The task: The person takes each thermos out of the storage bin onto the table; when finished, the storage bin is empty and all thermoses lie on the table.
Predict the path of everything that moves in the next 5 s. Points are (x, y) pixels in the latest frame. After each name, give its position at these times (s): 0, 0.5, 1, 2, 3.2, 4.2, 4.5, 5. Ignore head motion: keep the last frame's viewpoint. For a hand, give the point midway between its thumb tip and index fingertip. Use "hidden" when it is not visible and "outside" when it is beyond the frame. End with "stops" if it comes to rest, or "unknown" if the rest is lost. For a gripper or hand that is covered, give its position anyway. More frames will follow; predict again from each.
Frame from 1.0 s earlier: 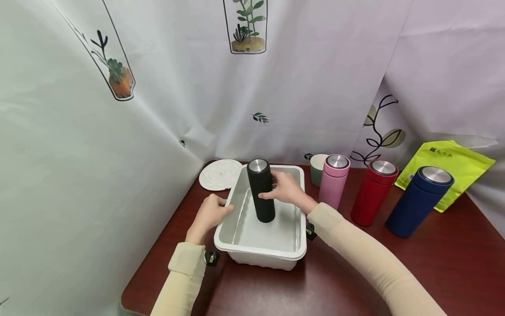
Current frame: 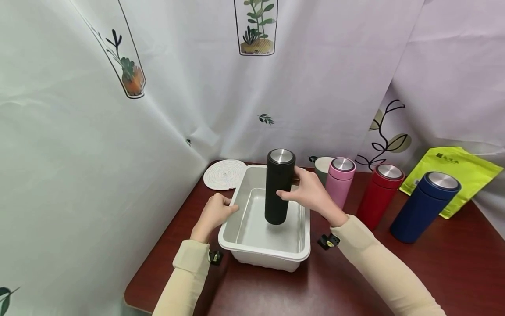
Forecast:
black thermos: (278, 187) (288, 182) (303, 174) (341, 175) (370, 203) (389, 224) (404, 228) (431, 231)
right hand: (276, 184) (288, 180) (304, 175) (344, 175) (376, 205) (398, 223) (411, 232) (441, 235)

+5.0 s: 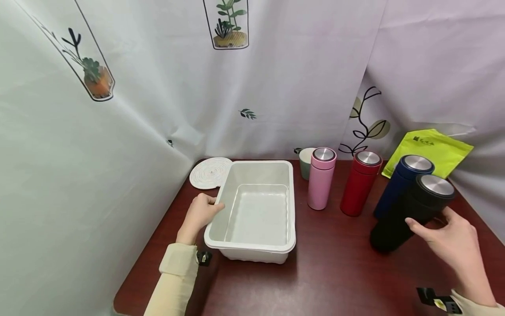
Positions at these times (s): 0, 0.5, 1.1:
black thermos: (410, 214) (429, 211) (444, 203)
right hand: (418, 218) (435, 214) (451, 204)

